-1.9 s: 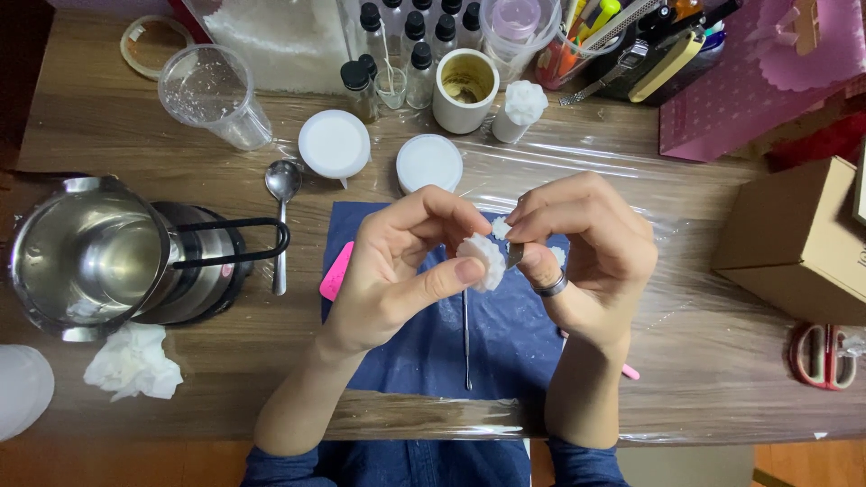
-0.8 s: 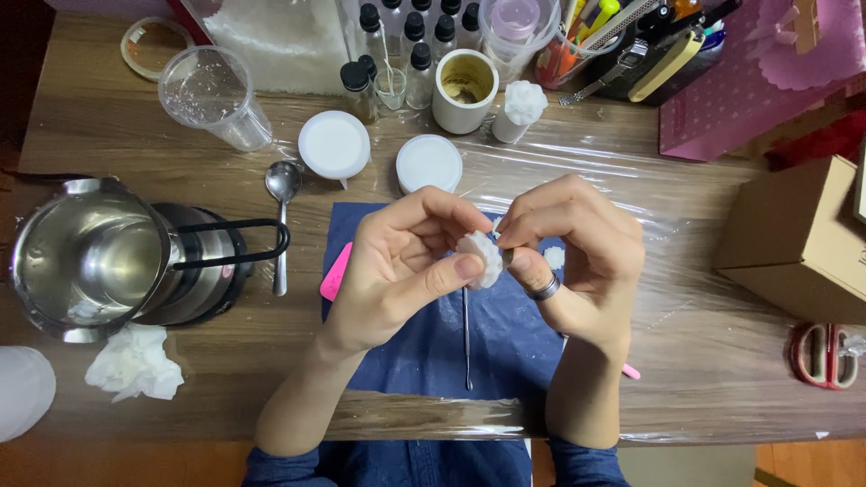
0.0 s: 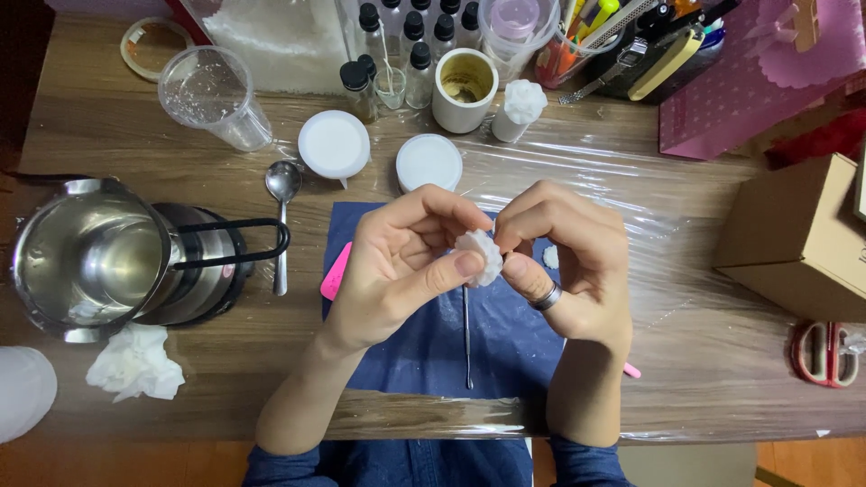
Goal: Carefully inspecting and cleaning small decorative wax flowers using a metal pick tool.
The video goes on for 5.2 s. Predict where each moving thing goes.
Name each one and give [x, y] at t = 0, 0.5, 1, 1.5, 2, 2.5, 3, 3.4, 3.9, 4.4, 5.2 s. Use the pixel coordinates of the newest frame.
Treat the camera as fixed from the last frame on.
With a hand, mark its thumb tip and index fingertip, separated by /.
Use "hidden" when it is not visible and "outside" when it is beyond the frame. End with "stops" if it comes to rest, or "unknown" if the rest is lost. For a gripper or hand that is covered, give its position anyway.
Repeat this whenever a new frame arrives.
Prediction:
right hand: [504, 260]/[499, 256] [499, 266]/[495, 259] [518, 256]/[511, 247] [520, 251]/[510, 241] [516, 250]/[508, 240] [515, 253]/[506, 243] [511, 251]/[504, 242] [504, 246]/[499, 239] [502, 251]/[495, 245] [501, 265]/[494, 256] [502, 275]/[491, 265]

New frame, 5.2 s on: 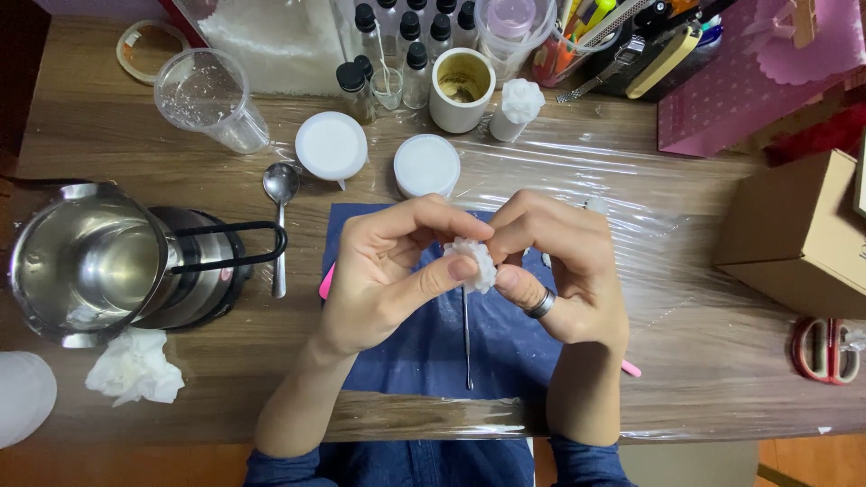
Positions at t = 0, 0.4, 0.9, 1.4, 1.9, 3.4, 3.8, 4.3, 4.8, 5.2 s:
left hand: [471, 261]/[483, 235] [473, 262]/[484, 238] [468, 257]/[477, 230] [472, 263]/[478, 232] [470, 268]/[474, 238] [472, 269]/[473, 238] [469, 267]/[473, 238] [465, 266]/[468, 240] [464, 265]/[464, 238] [458, 264]/[457, 240]
right hand: [498, 276]/[487, 266] [499, 285]/[485, 272] [507, 284]/[496, 269] [520, 264]/[505, 259] [518, 261]/[504, 254] [517, 258]/[506, 246] [513, 262]/[501, 250] [505, 264]/[494, 260] [504, 278]/[493, 279] [531, 255]/[511, 250]

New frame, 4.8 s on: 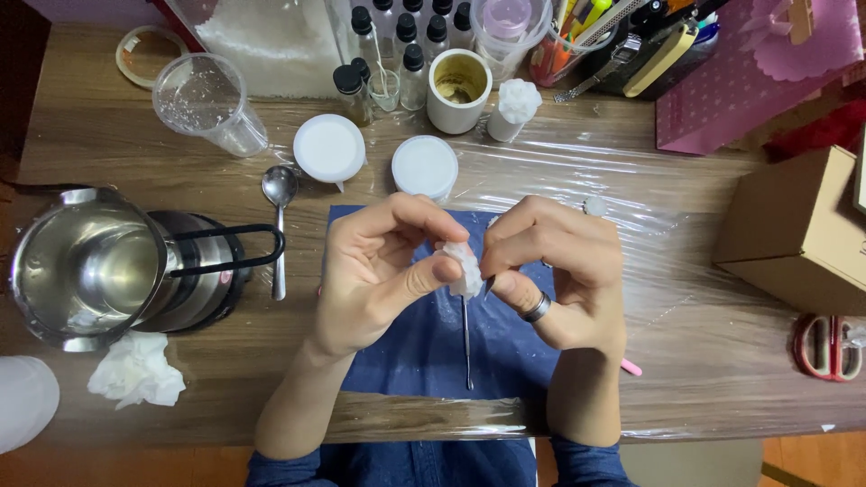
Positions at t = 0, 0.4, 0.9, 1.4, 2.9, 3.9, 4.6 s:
white wax flower: [464, 269] [457, 269] [432, 276] [446, 272] [465, 274] stops
small metal blade: [489, 280] [505, 261] [506, 280] [500, 262] [500, 250] [499, 252] [495, 258]
left hand: [458, 265]/[458, 239] [451, 264]/[450, 240] [420, 276]/[422, 247] [437, 268]/[438, 249] [457, 273]/[462, 243] stops
right hand: [496, 278]/[487, 279] [524, 254]/[504, 250] [504, 299]/[506, 280] [513, 261]/[505, 257] [512, 270]/[500, 251] [511, 270]/[498, 254] [507, 271]/[493, 258]

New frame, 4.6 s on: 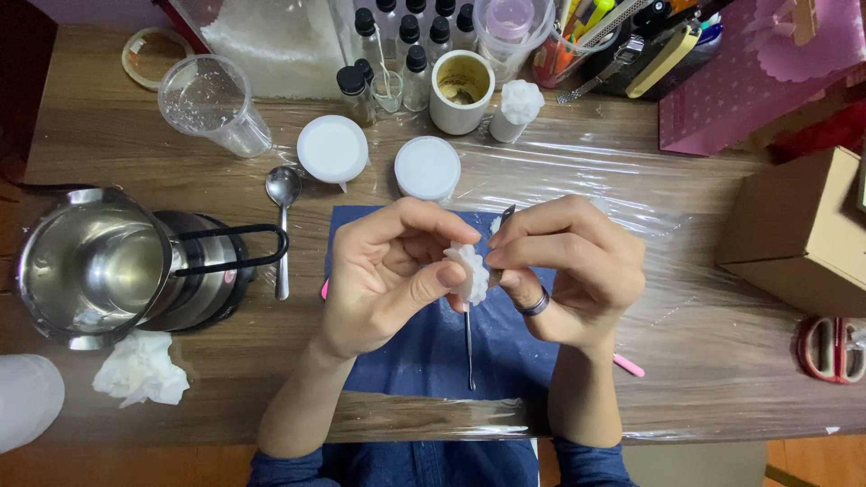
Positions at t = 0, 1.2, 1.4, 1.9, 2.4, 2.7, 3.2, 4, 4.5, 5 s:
right hand: [509, 270]/[495, 257] [496, 287]/[486, 282] [492, 291]/[483, 285] [489, 295]/[480, 289] [490, 298]/[481, 292] [490, 298]/[480, 289] [488, 294]/[478, 288] [488, 295]/[475, 287] [489, 299]/[479, 292] [504, 292]/[498, 277]

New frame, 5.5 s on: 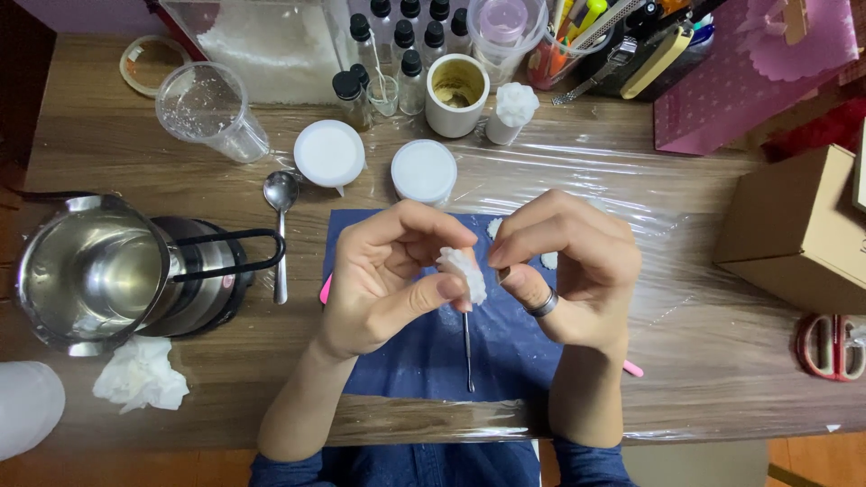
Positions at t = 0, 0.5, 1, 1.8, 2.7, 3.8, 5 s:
small metal blade: [503, 271] [498, 265] [497, 261] [490, 272] [482, 277] hidden hidden
right hand: [505, 271]/[498, 265] [511, 266]/[502, 255] [509, 265]/[495, 255] [503, 269]/[491, 260] [495, 273]/[483, 268] [487, 294]/[478, 292] [481, 305]/[476, 291]

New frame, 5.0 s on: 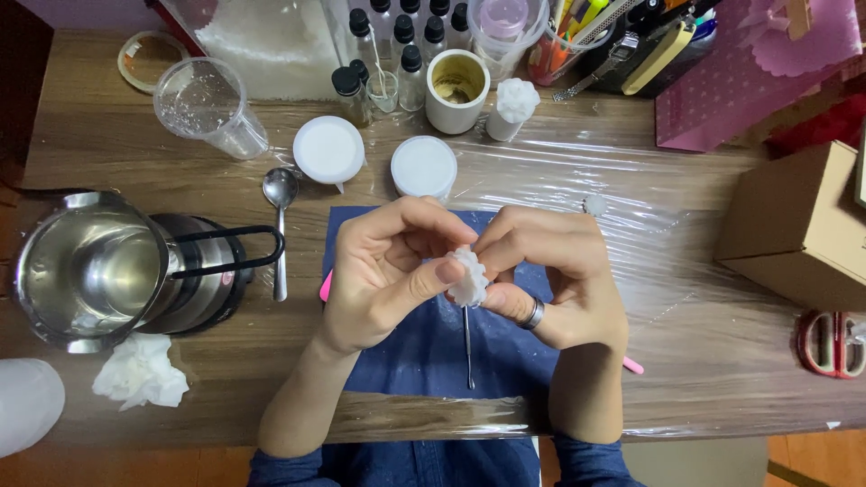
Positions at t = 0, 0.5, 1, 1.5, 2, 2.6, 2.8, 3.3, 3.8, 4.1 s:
small metal blade: hidden hidden [487, 282] [502, 275] [495, 275] [497, 271] [500, 274] [494, 260] [495, 266] [495, 267]
right hand: [482, 300]/[477, 287] [484, 302]/[476, 291] [488, 294]/[486, 278] [516, 265]/[500, 262] [505, 258]/[493, 263] [507, 254]/[499, 261] [507, 267]/[498, 265] [511, 241]/[496, 247] [519, 239]/[500, 252] [529, 235]/[500, 253]

